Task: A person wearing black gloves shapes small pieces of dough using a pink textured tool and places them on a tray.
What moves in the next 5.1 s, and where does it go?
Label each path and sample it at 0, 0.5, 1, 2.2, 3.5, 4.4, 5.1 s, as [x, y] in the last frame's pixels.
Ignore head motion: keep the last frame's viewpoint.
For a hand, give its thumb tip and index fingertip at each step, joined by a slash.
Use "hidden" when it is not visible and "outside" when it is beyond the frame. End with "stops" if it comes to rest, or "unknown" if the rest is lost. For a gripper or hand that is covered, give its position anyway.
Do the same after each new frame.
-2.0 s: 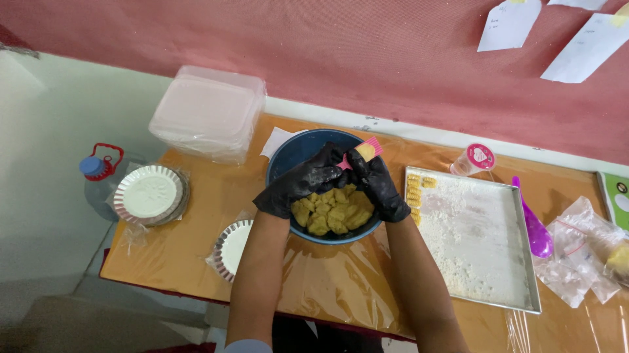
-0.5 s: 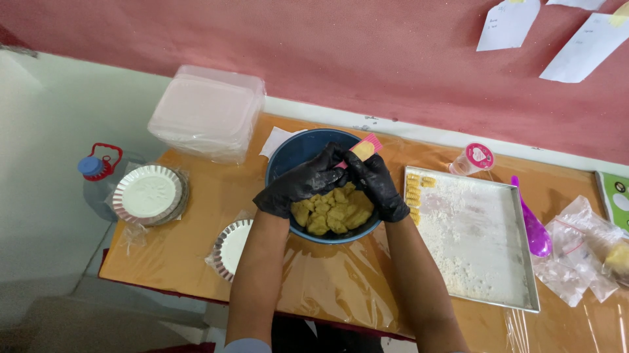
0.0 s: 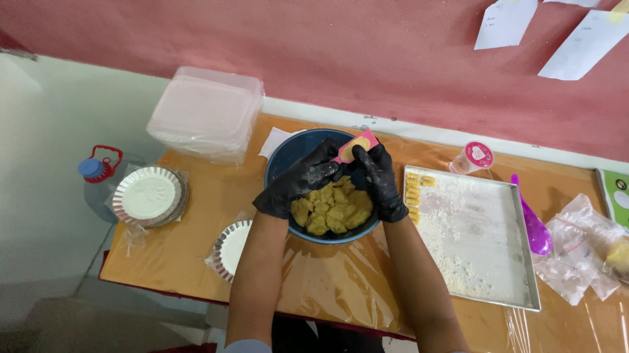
left hand: [336, 167]/[343, 151] [333, 170]/[339, 150] [336, 171]/[342, 148] [332, 170]/[340, 150] [338, 166]/[346, 145] [331, 166]/[337, 148] [324, 174]/[335, 149]
right hand: [350, 145]/[349, 148] [345, 147]/[353, 155] [354, 146]/[354, 147] [365, 143]/[363, 155] [364, 141]/[359, 147] [400, 137]/[356, 140] [331, 155]/[351, 128]

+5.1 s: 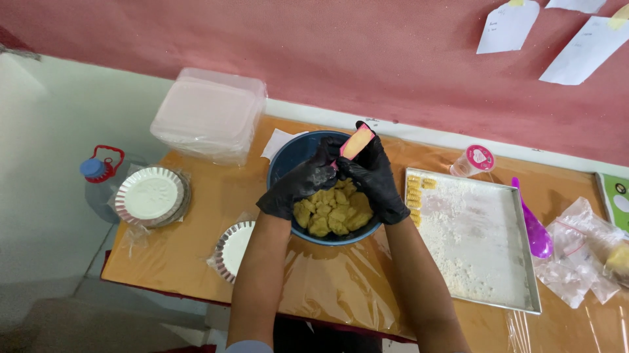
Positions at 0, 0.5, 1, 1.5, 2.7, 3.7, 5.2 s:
pink ridged shaping tool: [356, 143] [355, 145] [358, 151] [336, 120] [331, 132] stops
small yellow dough piece: [357, 142] [358, 142] [361, 148] [337, 119] [331, 132] stops
left hand: [326, 175]/[337, 150] [327, 146]/[335, 158] [332, 162]/[337, 149] [327, 142]/[325, 122] [348, 154]/[323, 104] [342, 146]/[327, 108] [341, 146]/[323, 109]
right hand: [334, 157]/[353, 129] [343, 151]/[356, 128] [340, 153]/[347, 155] [337, 155]/[332, 149] [337, 167]/[338, 151] [339, 168]/[339, 152] [343, 166]/[337, 159]

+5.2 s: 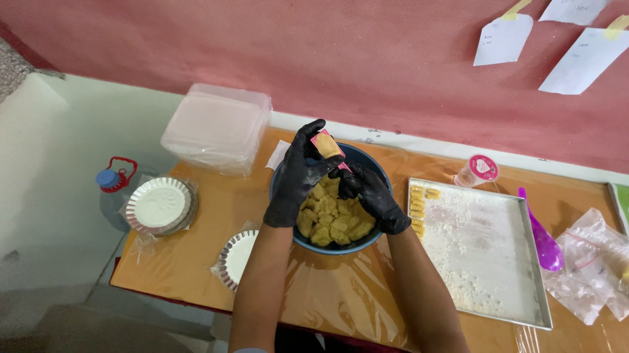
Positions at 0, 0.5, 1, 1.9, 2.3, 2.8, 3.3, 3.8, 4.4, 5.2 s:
pink ridged shaping tool: [328, 148] [327, 151] [327, 151] [324, 156] [336, 142] [339, 148] [356, 173] stops
small yellow dough piece: [326, 145] [320, 142] [322, 142] [314, 146] [332, 130] [346, 141] [367, 172] [370, 167] [445, 164] [430, 205]
left hand: [340, 157]/[322, 121] [331, 144]/[314, 119] [330, 147]/[315, 120] [315, 133]/[303, 116] [338, 154]/[329, 139] [333, 155]/[327, 146] [350, 180]/[349, 170] [346, 181]/[346, 170] stops
right hand: [343, 176]/[337, 170] [340, 179]/[336, 166] [344, 179]/[338, 168] [341, 182]/[335, 170] [336, 175]/[334, 165] [336, 167]/[349, 147] [356, 182]/[356, 164] [364, 177]/[368, 161] [438, 170]/[444, 157] [432, 207]/[431, 200]

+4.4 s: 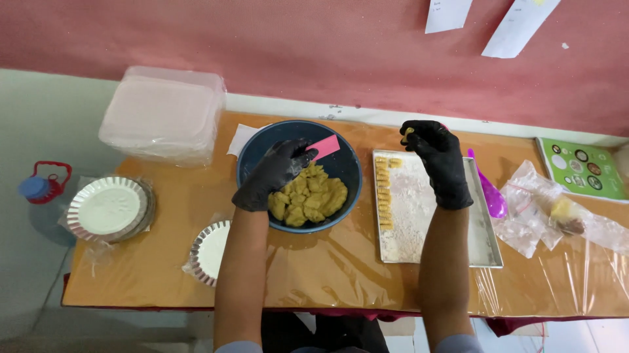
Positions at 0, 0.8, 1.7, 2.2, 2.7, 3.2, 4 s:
pink ridged shaping tool: [322, 148] [323, 150] [303, 122] [302, 121] [302, 122] [300, 121] [296, 117]
small yellow dough piece: [409, 131] [396, 173] stops
left hand: [311, 154]/[311, 143] [315, 155]/[311, 144] [303, 131]/[294, 124] [302, 130]/[293, 124] [304, 131]/[294, 124] [301, 132]/[291, 122] [312, 136]/[300, 117]
right hand: [403, 137]/[407, 124] [398, 175]/[397, 168] [346, 167]/[345, 159] [299, 186]/[297, 171] [307, 190]/[305, 168] [310, 190]/[309, 175] [325, 149]/[325, 132]

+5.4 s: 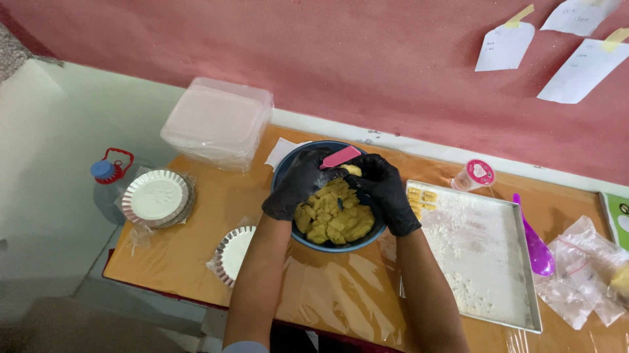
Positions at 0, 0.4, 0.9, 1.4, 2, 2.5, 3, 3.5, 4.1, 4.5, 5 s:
pink ridged shaping tool: [340, 157] [338, 150] [344, 158] [343, 160] [334, 151] [324, 143] [347, 164] [344, 160] [341, 158] stops
small yellow dough piece: [351, 170] [351, 167] [353, 167] [355, 170] [353, 167] [338, 153] [343, 170] [355, 163] [349, 163] stops
left hand: [349, 169]/[347, 152] [345, 161]/[343, 147] [351, 172]/[350, 153] [363, 171]/[360, 157] [347, 162]/[341, 149] [339, 159]/[333, 147] [359, 175]/[355, 153] [359, 180]/[350, 157] [355, 170]/[348, 153] [357, 172]/[351, 156] [356, 174]/[352, 157]
right hand: [346, 184]/[354, 162] [349, 178]/[356, 161] [352, 173]/[357, 159] [348, 176]/[354, 163] [350, 174]/[355, 165] [357, 165]/[357, 161] [353, 177]/[356, 167] [361, 167]/[362, 162] [358, 165]/[359, 157] [352, 176]/[352, 161] [353, 175]/[354, 164]

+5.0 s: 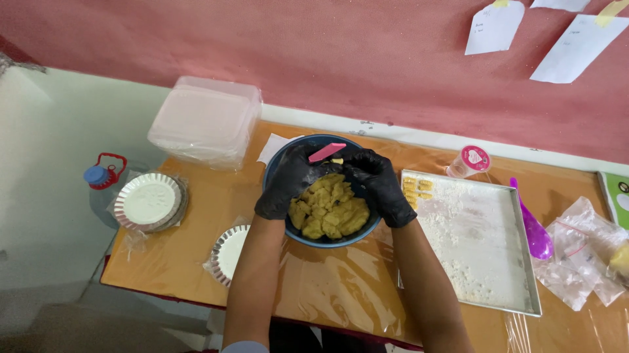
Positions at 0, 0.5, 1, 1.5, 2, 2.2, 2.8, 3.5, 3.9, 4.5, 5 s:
pink ridged shaping tool: [326, 152] [320, 147] [328, 151] [333, 150] [337, 155] [339, 155] [337, 158] [335, 156] [331, 154] [324, 145] [319, 144]
small yellow dough piece: [337, 161] [333, 152] [334, 166] [348, 151] [340, 156] [340, 156] [336, 160] [333, 157] [330, 155] [323, 148] [317, 146]
left hand: [344, 168]/[340, 151] [335, 160]/[331, 143] [342, 172]/[336, 151] [324, 158]/[323, 142] [326, 164]/[329, 148] [331, 168]/[331, 148] [336, 156]/[338, 155] [344, 159]/[342, 156] [338, 155]/[332, 163] [326, 149]/[323, 143] [327, 143]/[320, 161]
right hand: [344, 169]/[344, 157] [344, 162]/[343, 151] [339, 171]/[339, 162] [354, 155]/[356, 145] [344, 158]/[349, 151] [346, 156]/[355, 145] [342, 162]/[348, 147] [341, 162]/[343, 150] [348, 157]/[349, 146] [345, 157]/[347, 145] [341, 157]/[345, 145]

